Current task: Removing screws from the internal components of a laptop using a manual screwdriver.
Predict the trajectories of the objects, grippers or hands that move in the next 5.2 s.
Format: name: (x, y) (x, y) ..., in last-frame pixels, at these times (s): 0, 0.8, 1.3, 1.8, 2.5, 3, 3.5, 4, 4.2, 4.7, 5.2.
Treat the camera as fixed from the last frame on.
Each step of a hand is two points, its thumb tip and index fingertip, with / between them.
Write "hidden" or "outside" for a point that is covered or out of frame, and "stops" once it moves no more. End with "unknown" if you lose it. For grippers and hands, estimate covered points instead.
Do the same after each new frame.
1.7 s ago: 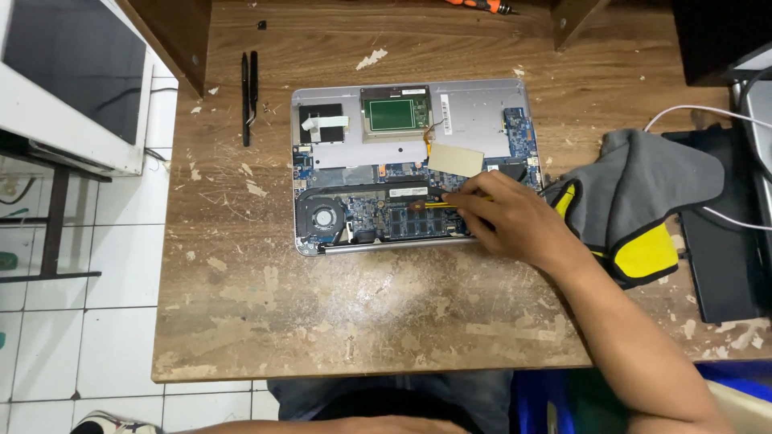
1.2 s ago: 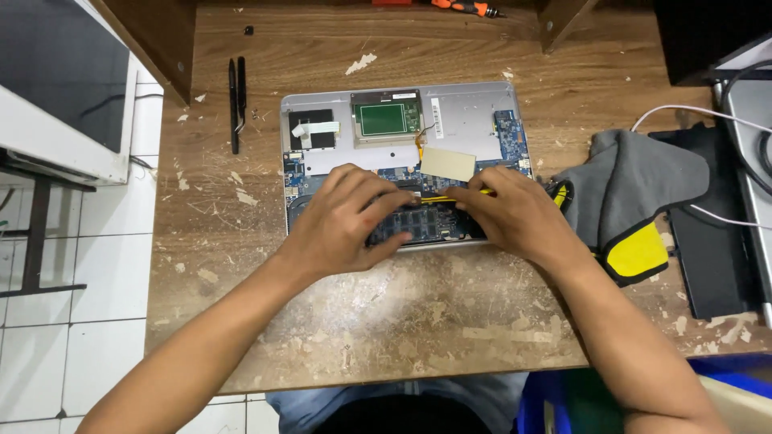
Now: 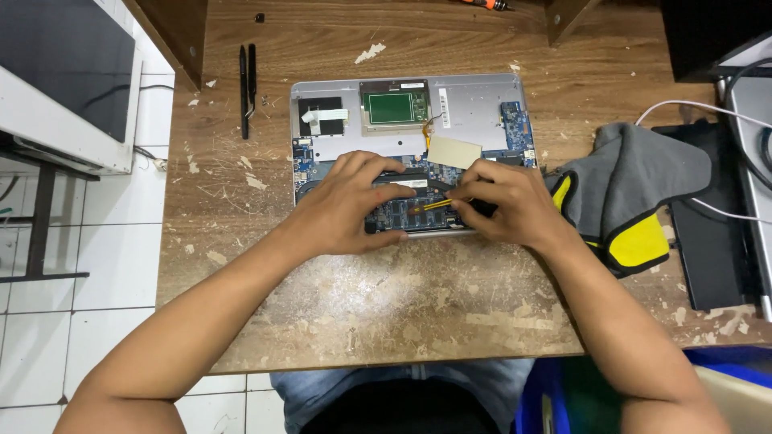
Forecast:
small yellow-handled brush: (443, 204) (449, 195) (449, 201) (450, 202) (462, 201) (463, 199) (467, 202) (466, 208) (465, 205) (466, 211) (466, 213)
right hand: (455, 201)/(453, 204) (462, 193)/(462, 196) (461, 197)/(462, 198) (461, 202)/(462, 203) (475, 201)/(479, 201) (473, 198)/(476, 199) (475, 200)/(487, 201) (473, 209)/(484, 207) (476, 203)/(486, 203) (476, 210)/(483, 209) (475, 212)/(480, 212)

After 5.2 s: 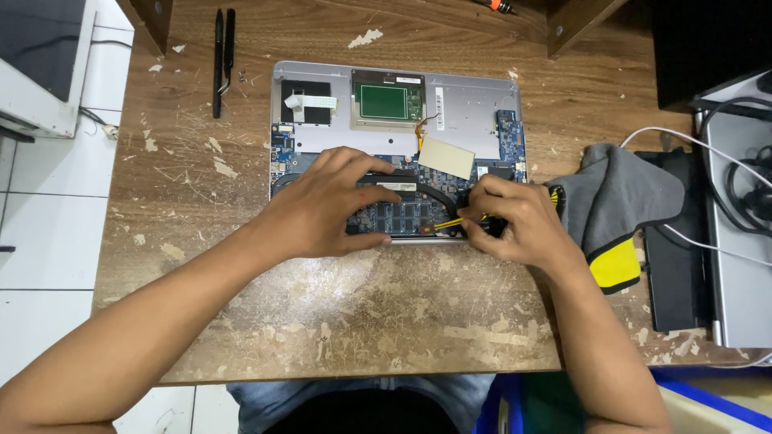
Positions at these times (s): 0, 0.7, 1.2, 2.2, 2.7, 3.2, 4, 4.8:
small yellow-handled brush: (452, 223) (452, 218) (453, 215) (438, 225) (440, 222) stops
right hand: (462, 223)/(467, 223) (461, 219)/(471, 220) (462, 216)/(473, 218) (449, 226)/(451, 226) (450, 222)/(452, 222) stops

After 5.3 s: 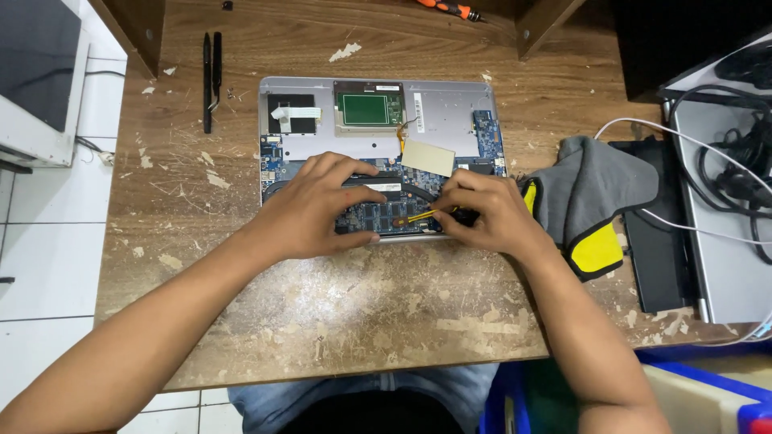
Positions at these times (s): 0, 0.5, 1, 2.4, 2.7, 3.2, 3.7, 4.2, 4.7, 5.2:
small yellow-handled brush: (426, 215) (426, 211) (414, 211) (413, 212) (398, 217) (399, 229) (399, 221) (398, 228) (399, 216) (398, 217)
left hand: (372, 238)/(376, 205) (374, 239)/(378, 205) (374, 240)/(378, 204) (364, 256)/(380, 206) (364, 257)/(379, 206) (352, 238)/(378, 205) stops
right hand: (435, 213)/(438, 215) (436, 211)/(436, 212) (428, 208)/(430, 210) (424, 212)/(432, 213) (410, 219)/(416, 221) (409, 229)/(418, 229) (410, 224)/(419, 228) (411, 228)/(420, 230) (414, 219)/(421, 224) (410, 217)/(418, 219)

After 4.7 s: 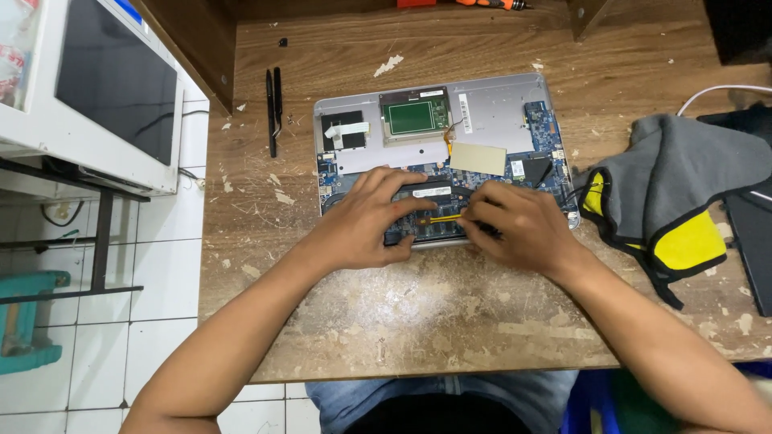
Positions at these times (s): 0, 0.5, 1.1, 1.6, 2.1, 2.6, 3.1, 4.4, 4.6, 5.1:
small yellow-handled brush: (451, 218) (450, 220) (448, 209) (451, 207) (462, 207) (462, 212) (463, 214) (463, 206) (474, 199) (477, 204)
right hand: (467, 220)/(475, 225) (462, 219)/(471, 220) (462, 211)/(468, 215) (464, 208)/(472, 212) (475, 207)/(483, 208) (473, 212)/(481, 213) (475, 216)/(483, 218) (475, 205)/(484, 207) (488, 198)/(496, 200) (485, 206)/(500, 207)

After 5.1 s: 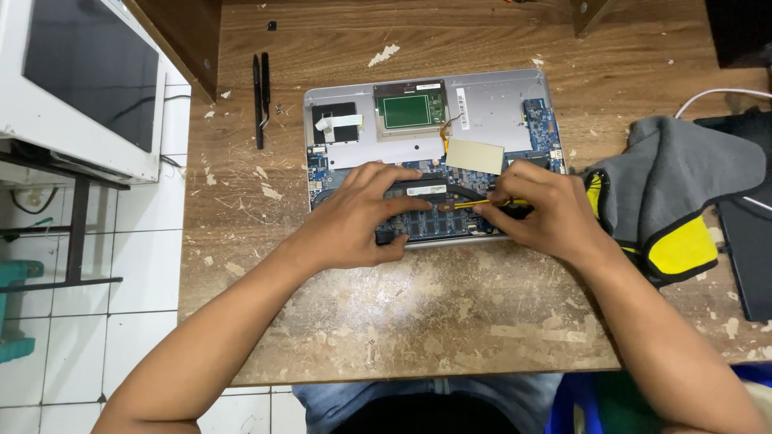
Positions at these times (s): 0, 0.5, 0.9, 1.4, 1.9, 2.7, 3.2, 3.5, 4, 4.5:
small yellow-handled brush: (473, 204) (470, 202) (469, 213) (471, 202) (470, 201) (467, 205) (478, 195) (500, 185) (486, 205) (485, 205)
right hand: (482, 206)/(497, 208) (478, 206)/(495, 209) (477, 214)/(493, 214) (477, 203)/(495, 207) (477, 203)/(494, 206) (473, 207)/(490, 207) (482, 195)/(503, 197) (504, 184)/(527, 187) (491, 207)/(512, 208) (490, 207)/(512, 211)

